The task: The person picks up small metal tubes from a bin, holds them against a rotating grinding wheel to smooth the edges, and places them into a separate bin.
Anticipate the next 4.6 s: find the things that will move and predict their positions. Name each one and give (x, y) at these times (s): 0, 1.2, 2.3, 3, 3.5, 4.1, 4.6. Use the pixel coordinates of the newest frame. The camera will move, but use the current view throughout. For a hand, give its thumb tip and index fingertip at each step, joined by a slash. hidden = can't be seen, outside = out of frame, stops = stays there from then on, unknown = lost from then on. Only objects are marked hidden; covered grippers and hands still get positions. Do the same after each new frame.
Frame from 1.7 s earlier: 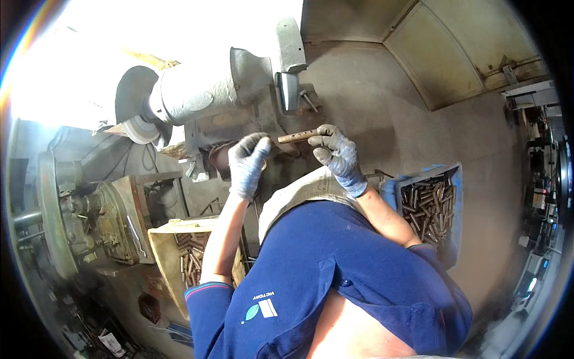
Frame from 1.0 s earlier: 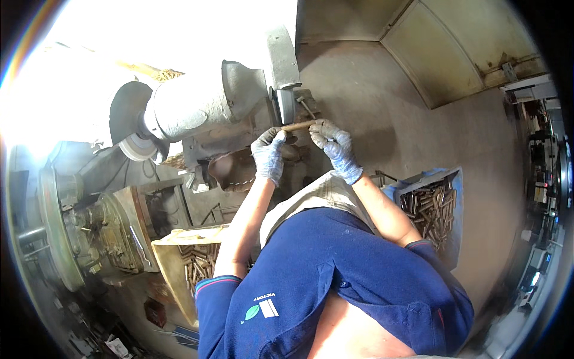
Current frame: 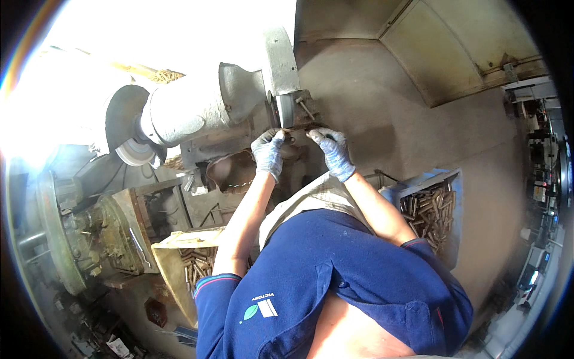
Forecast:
small metal tube with holes: (299, 129) (286, 150) (297, 129) (294, 129) (282, 136) (375, 165) hidden
left hand: (283, 132)/(286, 131) (262, 155)/(265, 154) (284, 134)/(286, 132) (280, 129)/(282, 130) (266, 143)/(268, 140) (286, 158)/(288, 154) (254, 166)/(255, 164)
right hand: (312, 134)/(309, 134) (305, 188)/(305, 159) (314, 141)/(312, 133) (307, 136)/(307, 133) (297, 154)/(297, 139) (372, 194)/(385, 178) (441, 217)/(443, 216)

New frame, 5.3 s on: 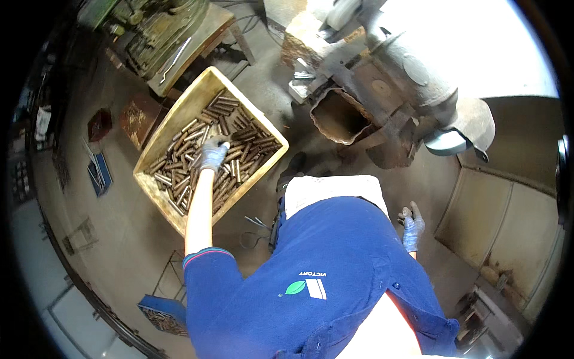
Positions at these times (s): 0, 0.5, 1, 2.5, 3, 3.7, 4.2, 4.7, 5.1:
small metal tube with holes: hidden hidden (245, 113) (424, 157) (413, 142) (411, 139) (419, 151) (428, 165) (426, 159)
left hand: (226, 142)/(224, 137) (233, 135)/(232, 132) (239, 118)/(239, 113) (411, 147)/(412, 147) (403, 130)/(403, 131) (401, 129)/(402, 131) (408, 138)/(408, 136) (419, 143)/(415, 145) (416, 148)/(415, 146)
right hand: (404, 210)/(409, 204) (393, 212)/(397, 207) (396, 210)/(400, 202) (423, 174)/(428, 170) (417, 159)/(417, 155) (417, 155)/(414, 153) (409, 176)/(421, 166) (417, 198)/(431, 182) (418, 185)/(428, 176)

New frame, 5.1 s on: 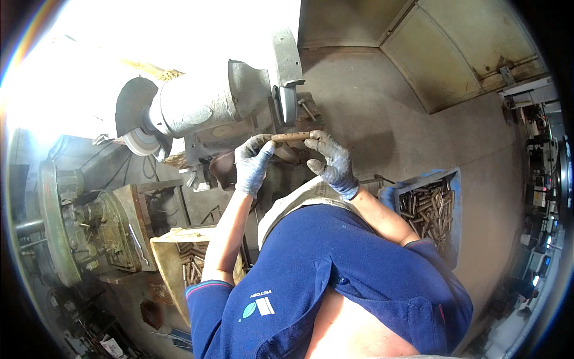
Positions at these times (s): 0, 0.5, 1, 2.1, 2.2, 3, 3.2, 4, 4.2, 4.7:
small metal tube with holes: (291, 136) (301, 125) (281, 127) (313, 141) (334, 142) (438, 196) hidden hidden hidden hidden
left hand: (273, 143)/(274, 139) (287, 128)/(289, 126) (271, 131)/(273, 131) (289, 147)/(290, 140) (292, 146)/(294, 141) (223, 181)/(223, 177) (192, 236)/(191, 234) (204, 253)/(204, 259) (205, 253)/(204, 258) (187, 224)/(194, 218)
right hand: (306, 164)/(309, 143) (314, 138)/(316, 128) (297, 136)/(298, 131) (323, 178)/(331, 153) (340, 179)/(351, 155) (436, 191)/(443, 187) (404, 152)/(407, 150) (376, 147)/(380, 144) (372, 151)/(375, 147) (297, 193)/(292, 179)

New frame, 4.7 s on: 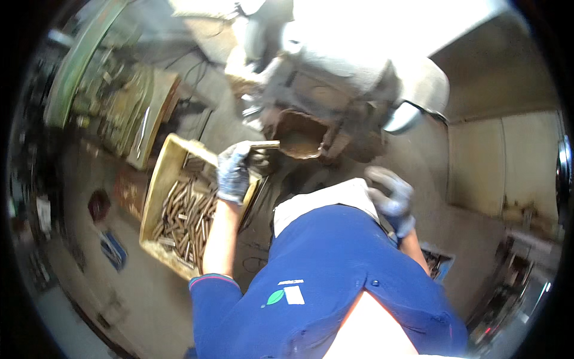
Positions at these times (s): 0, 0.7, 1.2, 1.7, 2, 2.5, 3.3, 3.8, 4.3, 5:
small metal tube with holes: (262, 144) (390, 152) (384, 144) (389, 143) (382, 138) (381, 137) (375, 140) (386, 145) (382, 141) (370, 129)
left hand: (243, 145)/(252, 144) (373, 145)/(373, 148) (366, 139)/(366, 138) (377, 138)/(378, 138) (370, 131)/(371, 132) (368, 130)/(369, 131) (357, 128)/(356, 129) (370, 139)/(370, 137) (366, 136)/(366, 136) (356, 123)/(357, 124)
right hand: (370, 190)/(374, 176) (393, 171)/(396, 163) (392, 160)/(393, 155) (395, 159)/(398, 153) (389, 153)/(390, 149) (390, 150)/(388, 149) (378, 167)/(384, 152) (391, 171)/(394, 159) (387, 163)/(390, 154) (378, 146)/(379, 142)

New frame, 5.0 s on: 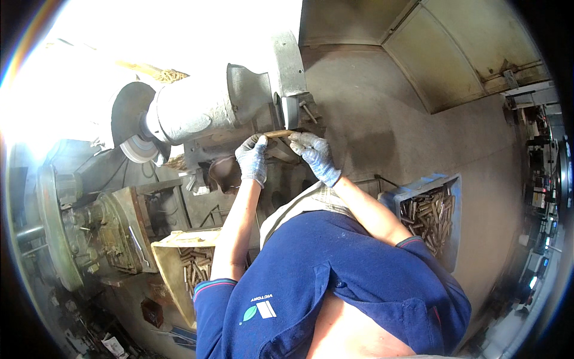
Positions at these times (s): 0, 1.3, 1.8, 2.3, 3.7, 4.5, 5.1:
small metal tube with holes: (278, 134) (289, 154) (292, 138) (286, 132) (446, 221) hidden hidden
left hand: (264, 138)/(267, 137) (270, 162)/(273, 158) (273, 144)/(275, 144) (273, 134)/(275, 135) (268, 165)/(268, 166) (207, 262)/(204, 260) (206, 246)/(202, 245)
right hand: (293, 146)/(294, 139) (306, 188)/(308, 160) (308, 157)/(309, 143) (302, 142)/(302, 136) (438, 232)/(442, 230) (363, 158)/(365, 151) (363, 173)/(366, 167)

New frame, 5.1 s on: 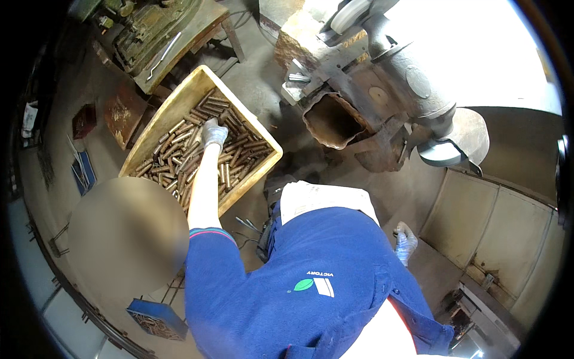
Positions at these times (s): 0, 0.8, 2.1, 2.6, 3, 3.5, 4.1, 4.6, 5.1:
small metal tube with holes: hidden (310, 133) (419, 167) (420, 167) (417, 166) (407, 149) (403, 144) (415, 165) (414, 161)
left hand: (223, 127)/(220, 122) (315, 120)/(321, 110) (409, 157)/(408, 155) (412, 159)/(412, 158) (409, 157)/(410, 157) (397, 140)/(398, 140) (393, 134)/(394, 136) (402, 152)/(401, 150) (405, 151)/(404, 152)
right hand: (399, 226)/(401, 224) (384, 197)/(392, 187) (418, 185)/(421, 180) (418, 183)/(420, 180) (419, 182)/(419, 178) (413, 167)/(410, 165) (410, 162)/(406, 157) (405, 195)/(417, 182) (413, 180)/(415, 174)

